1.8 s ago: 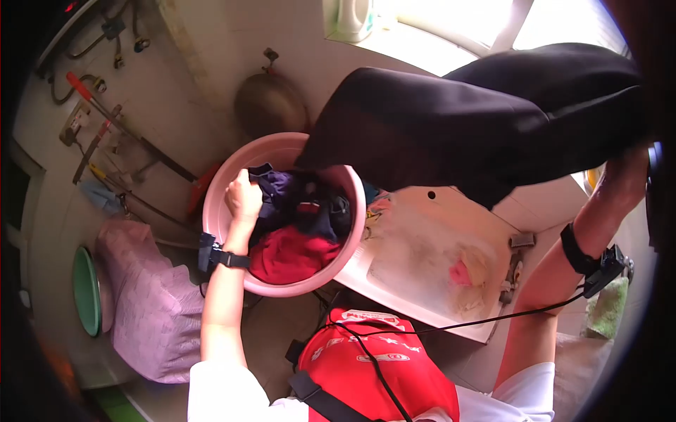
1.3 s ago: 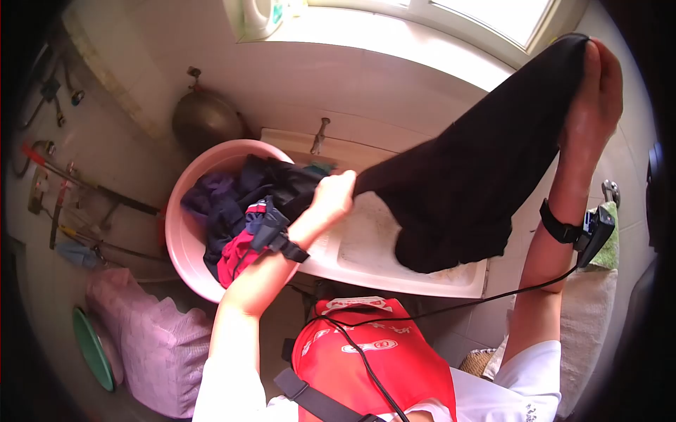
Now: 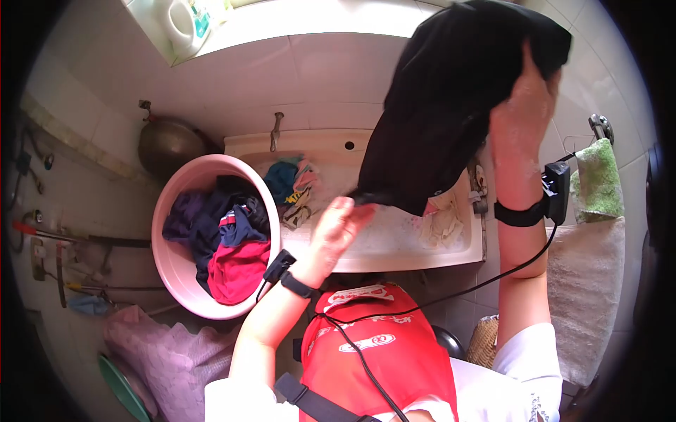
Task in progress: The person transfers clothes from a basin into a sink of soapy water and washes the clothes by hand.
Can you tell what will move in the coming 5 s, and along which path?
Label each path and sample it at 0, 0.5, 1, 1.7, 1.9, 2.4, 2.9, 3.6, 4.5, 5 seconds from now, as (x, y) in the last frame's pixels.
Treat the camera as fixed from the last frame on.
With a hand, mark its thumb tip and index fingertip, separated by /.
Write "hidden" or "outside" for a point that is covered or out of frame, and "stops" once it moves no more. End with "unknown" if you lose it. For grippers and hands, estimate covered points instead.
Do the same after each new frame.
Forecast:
black garment: (449, 105) (443, 120) (381, 184) (355, 206) (347, 208) (354, 212) (370, 237) (378, 226) (354, 218) (358, 216)
left hand: (348, 197)/(349, 200) (308, 169)/(294, 155) (358, 215)/(350, 181) (347, 204)/(355, 185) (341, 215)/(342, 202) (346, 231)/(341, 224) (362, 226)/(358, 225) (352, 223)/(344, 222) (352, 230)/(347, 211) (334, 241)/(339, 227)
right hand: (514, 72)/(522, 33) (482, 71)/(493, 45) (427, 158)/(425, 142) (376, 212)/(366, 185) (372, 197)/(370, 187) (387, 216)/(376, 203) (395, 230)/(391, 224) (418, 216)/(422, 202) (389, 210)/(387, 205) (391, 232)/(390, 227)

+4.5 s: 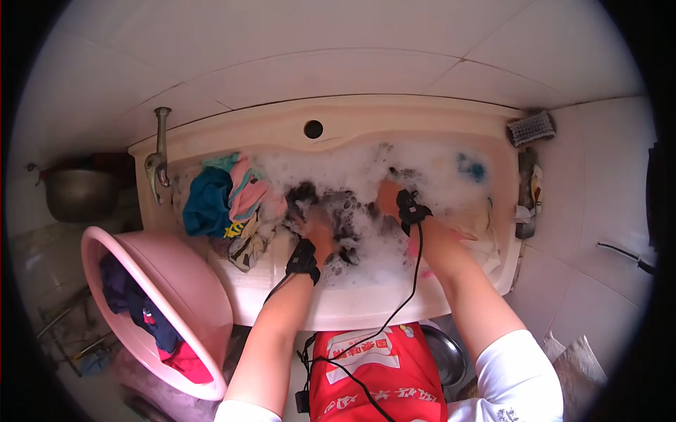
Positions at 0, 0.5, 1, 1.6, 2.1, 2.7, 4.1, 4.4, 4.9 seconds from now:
black garment: (338, 216) (346, 209) (369, 267) (352, 256) (347, 220) (352, 207) (367, 250) (376, 251) (378, 247)
pink and beige clothes bundle: (465, 237) (465, 237) (465, 237) (465, 237) (465, 237) (465, 237) (437, 230) (427, 222) (465, 254)
left hand: (335, 240)/(326, 212) (312, 248)/(319, 225) (347, 257)/(345, 227) (280, 273)/(287, 245) (345, 250)/(342, 204) (317, 221)/(320, 203) (341, 226)/(340, 207) (340, 238)/(336, 215) (359, 261)/(347, 224)
right hand: (389, 206)/(386, 196) (392, 244)/(390, 231) (384, 290)/(389, 273) (404, 249)/(428, 218) (372, 232)/(364, 204) (371, 237)/(380, 217) (457, 211)/(450, 208) (437, 217)/(434, 204) (504, 273)/(500, 234)

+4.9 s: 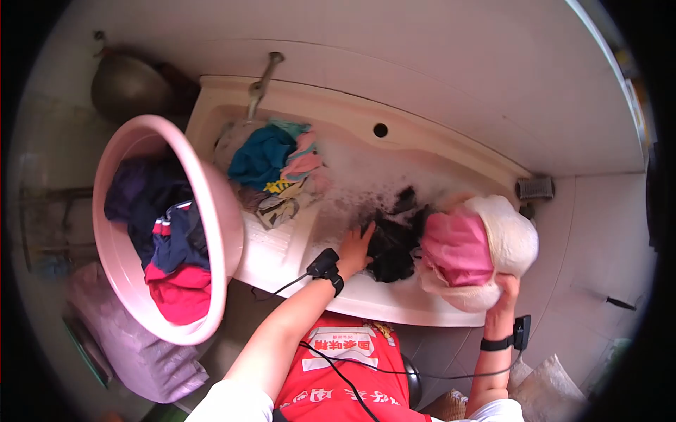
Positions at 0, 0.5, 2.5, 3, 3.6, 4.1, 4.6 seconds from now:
black garment: (393, 246) (336, 298) (447, 241) (453, 252) (457, 298) stops
red and navy shirt: (180, 274) (180, 274) (180, 274) (143, 280) (91, 300) hidden hidden
pink and beige clothes bundle: (475, 251) (351, 196) (274, 193) stops
left hand: (369, 256)/(372, 219) (215, 315)/(235, 271) (133, 306)/(109, 293) (181, 316)/(159, 264) (52, 301)/(45, 288) unknown
right hand: (500, 276)/(500, 248) (445, 236)/(426, 165) (449, 258)/(454, 248) (447, 262)/(455, 242) (395, 249)/(403, 221) (115, 402)/(77, 355) unknown

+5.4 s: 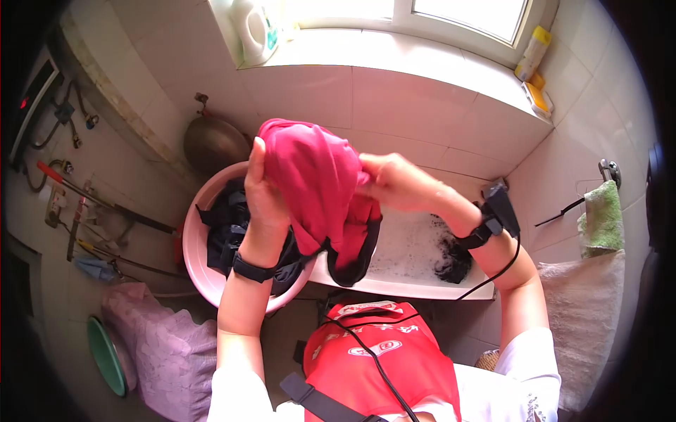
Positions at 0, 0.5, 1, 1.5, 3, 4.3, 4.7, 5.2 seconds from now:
red and navy shirt: (322, 190) (392, 161) (360, 182) (362, 170) (360, 251) (372, 213) (337, 218) (373, 204)
left hand: (245, 139)/(294, 126) (338, 198)/(344, 202) (341, 163)/(347, 149) (304, 155)/(328, 142) (411, 227)/(416, 204) (338, 219)/(344, 192) (320, 221)/(324, 192) (315, 217)/(311, 184)
right hand: (351, 187)/(352, 170) (398, 63)/(372, 77) (396, 144)/(406, 143) (426, 134)/(422, 139) (371, 233)/(372, 215) (461, 143)/(457, 153) (402, 209)/(394, 205) (455, 153)/(441, 141)

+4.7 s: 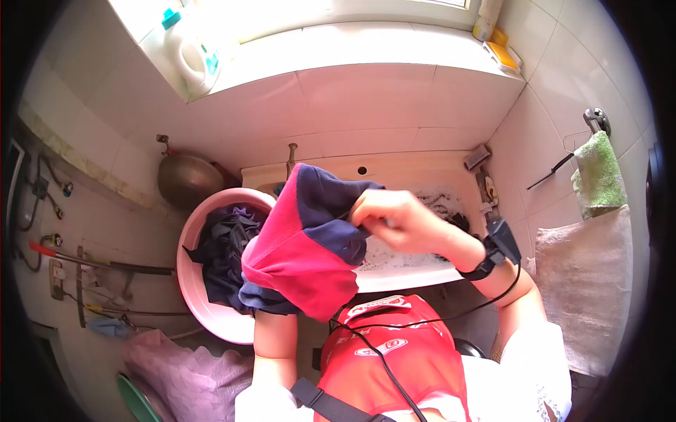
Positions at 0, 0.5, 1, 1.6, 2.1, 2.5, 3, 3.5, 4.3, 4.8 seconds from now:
red and navy shirt: (306, 243) (334, 225) (345, 233) (306, 218) (353, 228) (323, 231) (340, 235) (323, 242) (344, 213) (308, 207)
left hand: (287, 253)/(287, 219) (280, 251)/(271, 215) (256, 226)/(240, 196) (317, 247)/(288, 209) (316, 248)/(294, 208) (286, 231)/(278, 199) (263, 239)/(265, 209) (311, 237)/(312, 210) (250, 226)/(258, 202) (267, 221)/(277, 199)
right hand: (369, 221)/(359, 219) (407, 158)/(392, 142) (504, 305)/(504, 305) (361, 219)/(355, 213) (386, 131)/(386, 128) (366, 176)/(363, 166) (372, 157)/(366, 138) (351, 247)/(343, 245) (474, 99)/(490, 123) (366, 240)/(359, 208)

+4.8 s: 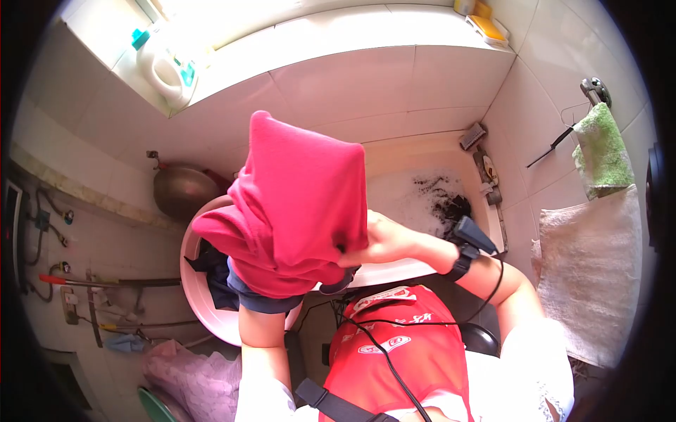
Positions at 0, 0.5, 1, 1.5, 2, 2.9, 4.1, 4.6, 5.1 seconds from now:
red and navy shirt: (290, 211) (436, 194) (425, 153) (339, 225) (339, 225) (339, 225) (339, 225) (339, 225) hidden
navy garment: (214, 274) (214, 274) (214, 274) (227, 273) (182, 286) (135, 281) (224, 336) stops
purple garment: (233, 220) (233, 220) (233, 220) (233, 220) (233, 220) hidden (204, 248) (246, 253) (355, 224)
left hand: (246, 232)/(256, 208) (287, 258)/(316, 254) (238, 250)/(240, 249) (249, 277)/(239, 281) (238, 275)/(216, 235) (86, 298)/(80, 287) (162, 246)/(166, 225) (219, 239)/(215, 217) (309, 269)/(282, 224)
right hand: (348, 242)/(338, 210) (576, 87)/(572, 70) (525, 80)/(519, 66) (413, 153)/(408, 134) (270, 285)/(252, 245) (320, 165)/(318, 188) (301, 241)/(286, 183) (290, 292)/(265, 217) (328, 218)/(306, 204)

